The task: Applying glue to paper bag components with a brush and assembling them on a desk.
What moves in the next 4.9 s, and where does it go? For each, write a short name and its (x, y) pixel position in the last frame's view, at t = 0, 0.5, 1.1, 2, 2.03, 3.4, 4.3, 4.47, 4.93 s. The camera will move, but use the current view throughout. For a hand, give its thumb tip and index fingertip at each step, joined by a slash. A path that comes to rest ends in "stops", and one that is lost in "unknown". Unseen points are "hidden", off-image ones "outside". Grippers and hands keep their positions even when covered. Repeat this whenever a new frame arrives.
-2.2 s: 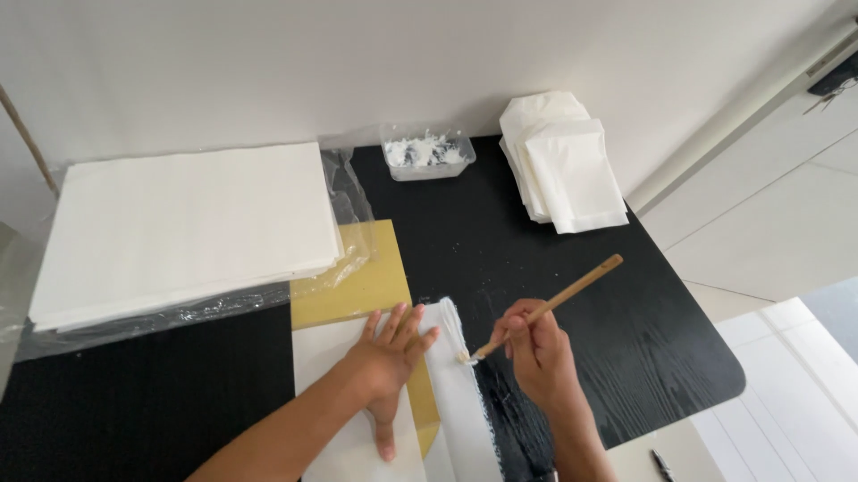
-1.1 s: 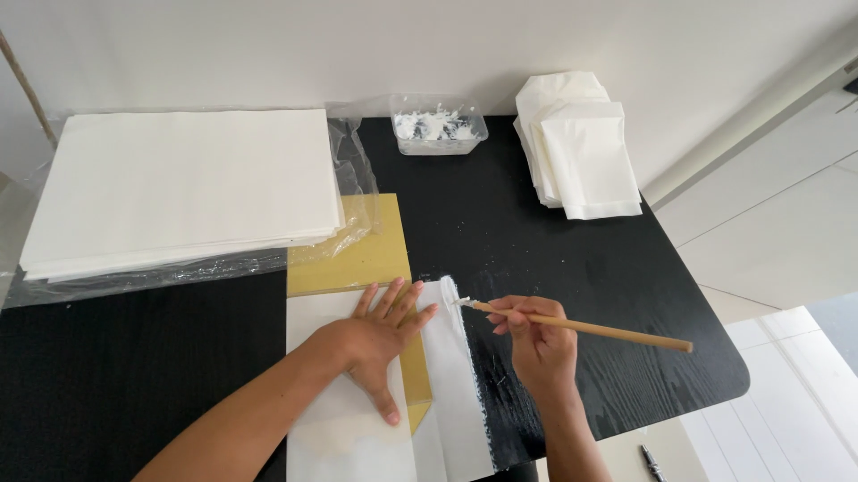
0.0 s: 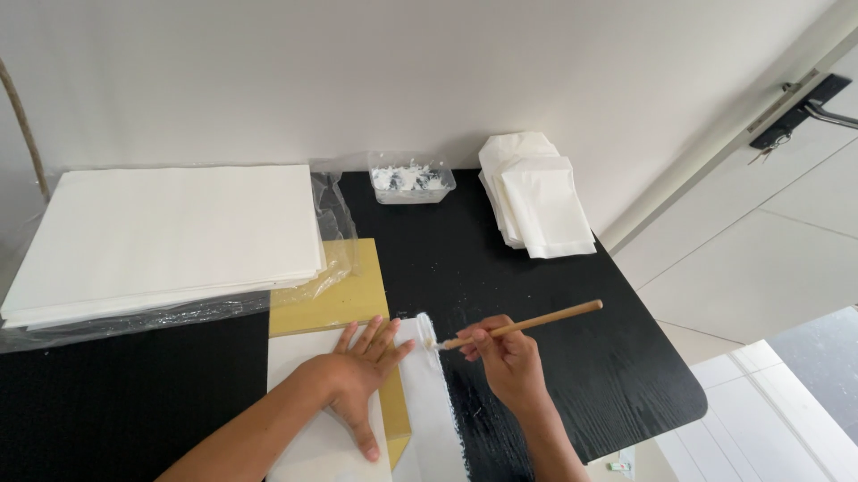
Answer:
long wooden-handled glue brush: (517, 327) (499, 315) (554, 356) (490, 276) (491, 277) (499, 307) (508, 309) (507, 312) (507, 322)
left hand: (372, 464)/(413, 343) (371, 469)/(410, 341) (389, 467)/(410, 343) (430, 421)/(418, 337) (430, 422)/(418, 337) (421, 439)/(413, 340) stops
right hand: (475, 331)/(464, 338) (463, 315)/(455, 320) (513, 357)/(508, 353) (474, 302)/(461, 289) (472, 303)/(460, 293) (461, 317)/(456, 315) (467, 316)/(460, 314) (466, 314)/(461, 313) (468, 326)/(462, 328)

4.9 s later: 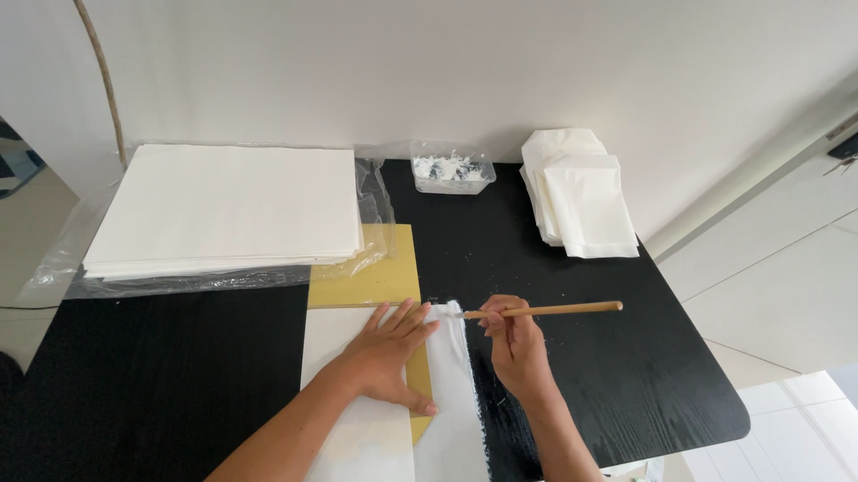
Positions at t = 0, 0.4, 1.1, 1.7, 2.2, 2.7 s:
long wooden-handled glue brush: (535, 311) (534, 315) (529, 284) (534, 333) (567, 349) (584, 352)
right hand: (495, 311)/(489, 313) (502, 341)/(495, 348) (496, 303)/(491, 306) (495, 340)/(491, 347) (523, 370)/(514, 374) (532, 363)/(528, 363)

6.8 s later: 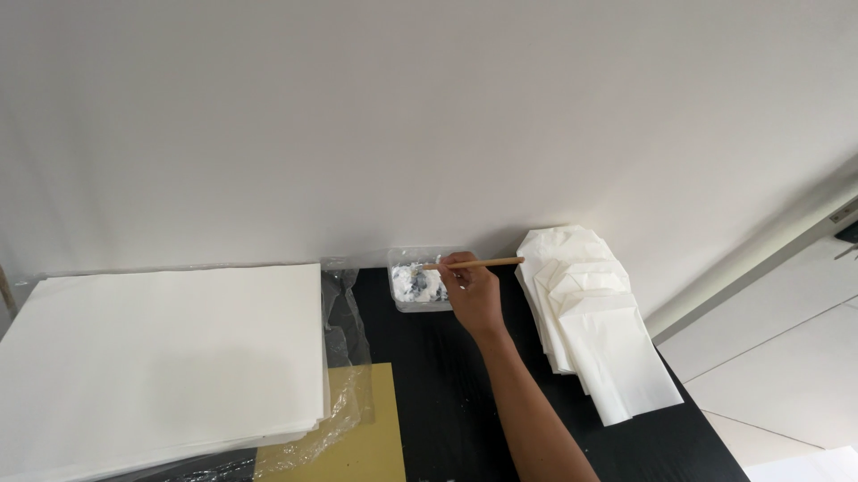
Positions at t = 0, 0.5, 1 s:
long wooden-handled glue brush: (469, 264) (481, 257) (581, 293)
right hand: (441, 268)/(444, 266) (450, 264)/(457, 264) (535, 285)/(544, 292)

